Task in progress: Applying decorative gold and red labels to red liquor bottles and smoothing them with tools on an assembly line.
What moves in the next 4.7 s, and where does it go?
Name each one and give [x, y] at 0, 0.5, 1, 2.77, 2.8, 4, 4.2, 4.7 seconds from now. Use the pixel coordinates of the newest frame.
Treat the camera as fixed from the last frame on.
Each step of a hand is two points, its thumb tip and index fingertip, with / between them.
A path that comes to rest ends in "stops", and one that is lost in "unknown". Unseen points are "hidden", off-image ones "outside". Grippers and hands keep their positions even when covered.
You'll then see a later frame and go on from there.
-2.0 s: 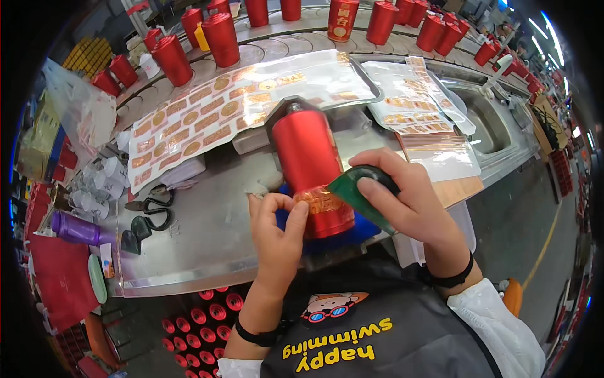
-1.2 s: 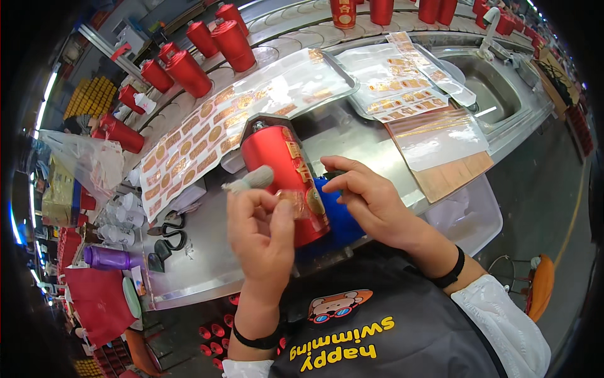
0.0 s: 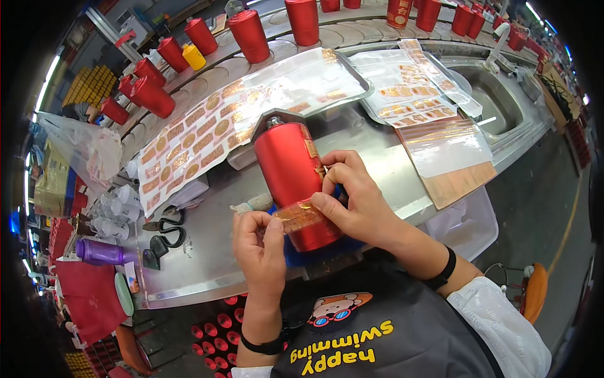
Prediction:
left hand: [275, 219]/[273, 226] [278, 222]/[275, 227] [286, 221]/[282, 225] [281, 219]/[279, 226] [282, 219]/[280, 226] [276, 217]/[278, 219] [279, 217]/[280, 219] [284, 214]/[278, 202]
right hand: [312, 203]/[330, 193] [311, 202]/[330, 190] [319, 195]/[330, 186] [310, 197]/[325, 183] [311, 197]/[325, 183] [312, 199]/[321, 183] [313, 199]/[324, 181] [317, 199]/[328, 181]

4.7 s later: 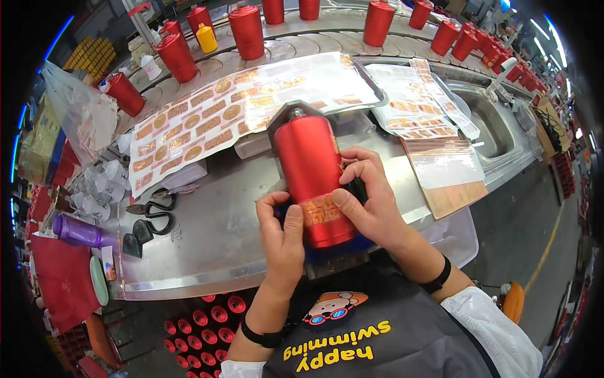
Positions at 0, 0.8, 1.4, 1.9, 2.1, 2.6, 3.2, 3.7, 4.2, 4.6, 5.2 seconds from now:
red liquor bottle with gold characters: [314, 178] [314, 176] [315, 177] [315, 177] [320, 168] [305, 177] [322, 188] [383, 193] [448, 187] [470, 154] [479, 120]
gold rectangular label decal: [320, 210] [316, 209] [320, 207] [323, 206] [318, 206] [308, 208] [332, 245] [393, 273] [447, 249] [462, 184] [470, 131]
left hand: [295, 207]/[286, 196] [297, 220]/[290, 218] [328, 237]/[319, 231] [325, 220]/[314, 218] [354, 247]/[352, 216] [324, 235]/[276, 191] [326, 261]/[286, 210] [340, 280]/[316, 223] [394, 252]/[388, 176] [458, 198]/[440, 134] [287, 240]/[252, 196]
right hand: [332, 196]/[344, 179] [349, 187]/[350, 171] [366, 186]/[367, 168] [365, 192]/[365, 177] [368, 193]/[367, 177] [356, 203]/[348, 176] [379, 178]/[337, 153] [462, 151]/[413, 97] [509, 137]/[481, 127] [516, 114]/[503, 113] [486, 104]/[487, 107]

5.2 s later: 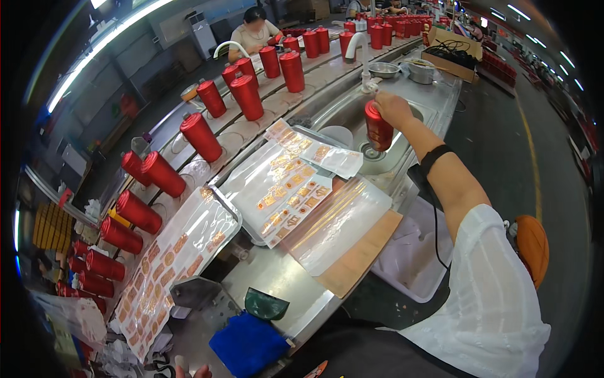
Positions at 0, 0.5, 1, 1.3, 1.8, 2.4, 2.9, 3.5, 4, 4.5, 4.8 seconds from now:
red liquor bottle with gold characters: [378, 125] [384, 147] [378, 108] [288, 198] [225, 337] [223, 325] [215, 331] [207, 341] stops
green plastic scraper: [265, 304] [265, 304] [265, 304] [265, 304] [265, 304] [265, 304] [259, 300] [266, 311] [235, 351] [236, 352] [258, 346]
gold rectangular label decal: [376, 145] [372, 140] [368, 135] [279, 247] [246, 362] [246, 350] [237, 350] [226, 356] stops
left hand: outside/[181, 362] outside/[195, 368] [228, 365]/[207, 346] [248, 359]/[213, 339] [262, 370]/[205, 359] [265, 361]/[209, 352] [259, 357]/[201, 348] [248, 368]/[223, 361] [244, 369]/[231, 363] [242, 369]/[233, 362] [245, 370]/[237, 364]
right hand: [373, 103]/[377, 103] [379, 129]/[381, 129] [382, 70]/[388, 72] [284, 125]/[282, 133] [184, 283]/[187, 283] [190, 272]/[195, 273] [269, 308]/[257, 291] [269, 306]/[252, 286] [245, 348]/[226, 339] [247, 351]/[230, 343] [261, 343]/[249, 330]

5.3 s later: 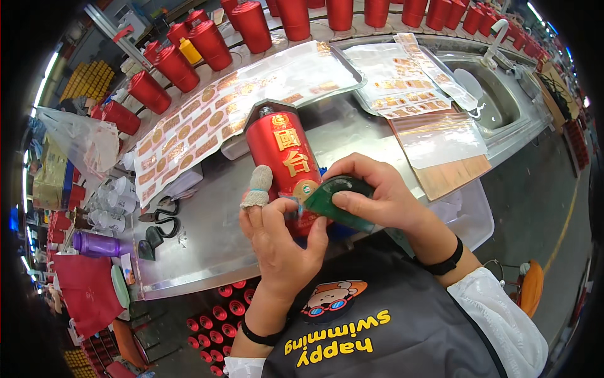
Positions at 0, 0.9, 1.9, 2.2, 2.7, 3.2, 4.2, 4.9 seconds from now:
green plastic scraper: [337, 199] [292, 175] hidden hidden hidden hidden hidden hidden
gold rectangular label decal: [292, 203] [283, 217] [279, 207] [286, 205] [286, 205] [285, 203] [289, 205] [294, 204]
left hand: [311, 220]/[294, 206] [282, 227]/[273, 222] [261, 215]/[258, 220] [269, 214]/[268, 220] [266, 212]/[271, 214] [270, 215]/[273, 218] [272, 211]/[276, 217] [280, 211]/[280, 217]
right hand: [339, 201]/[329, 179] [297, 208]/[297, 203] [302, 187]/[316, 179] [300, 187]/[315, 176] [312, 173]/[319, 168] [287, 207]/[313, 175] [301, 189]/[314, 177] [300, 194]/[317, 177]

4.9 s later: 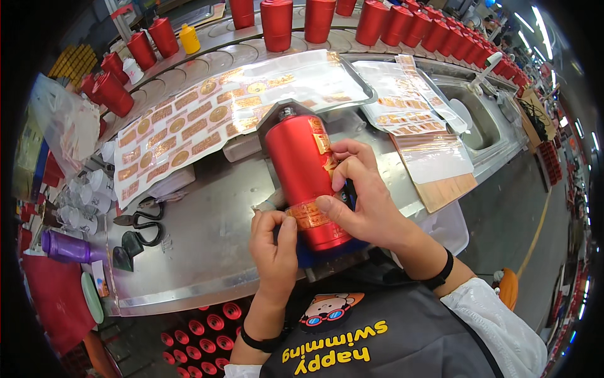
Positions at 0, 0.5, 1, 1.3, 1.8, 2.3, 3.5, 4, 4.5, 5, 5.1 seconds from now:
green plastic scraper: hidden hidden hidden hidden hidden hidden [372, 210] [338, 188] [333, 232] [326, 231] [326, 231]
left hand: [289, 221]/[288, 227] [290, 220]/[289, 226] [323, 249]/[293, 213] [328, 249]/[290, 215] [335, 252]/[304, 214] [308, 255]/[298, 232] [313, 215]/[276, 175] [320, 238]/[265, 196] [323, 237]/[281, 198] stops
right hand: [320, 203]/[340, 185] [321, 203]/[340, 185] [323, 203]/[341, 185] [322, 201]/[340, 184] [332, 197]/[341, 187] [331, 198]/[338, 188] [370, 225]/[364, 210] [341, 196]/[335, 176] [350, 246]/[346, 240] stops

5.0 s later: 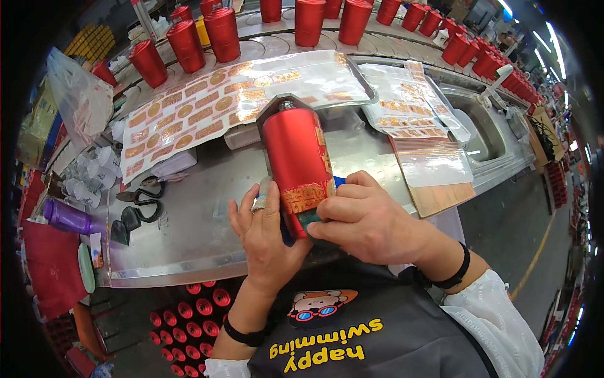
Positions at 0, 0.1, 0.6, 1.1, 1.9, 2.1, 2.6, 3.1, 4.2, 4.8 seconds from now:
green plastic scraper: [310, 220] [310, 221] [343, 188] [343, 187] [320, 255] [312, 246] [304, 190] hidden [337, 192] [336, 191]
gold rectangular label decal: [304, 198] [304, 197] [309, 198] [319, 196] [314, 192] [314, 193] [313, 189] [311, 186] [297, 195] [305, 193]
left hand: [307, 229]/[275, 184] [306, 229]/[275, 184] [285, 188]/[277, 166] [337, 229]/[307, 187] [315, 227]/[278, 183] [318, 226]/[279, 183] [320, 226]/[280, 186] [324, 228]/[278, 183] [328, 236]/[306, 201] [315, 228]/[285, 187]
right hand: [333, 240]/[324, 232] [333, 240]/[325, 231] [340, 181]/[337, 172] [341, 178]/[342, 169] [341, 254]/[315, 247] [330, 233]/[314, 225] [312, 188]/[315, 175] [315, 231]/[307, 221] [335, 179]/[336, 177] [336, 180]/[338, 175]

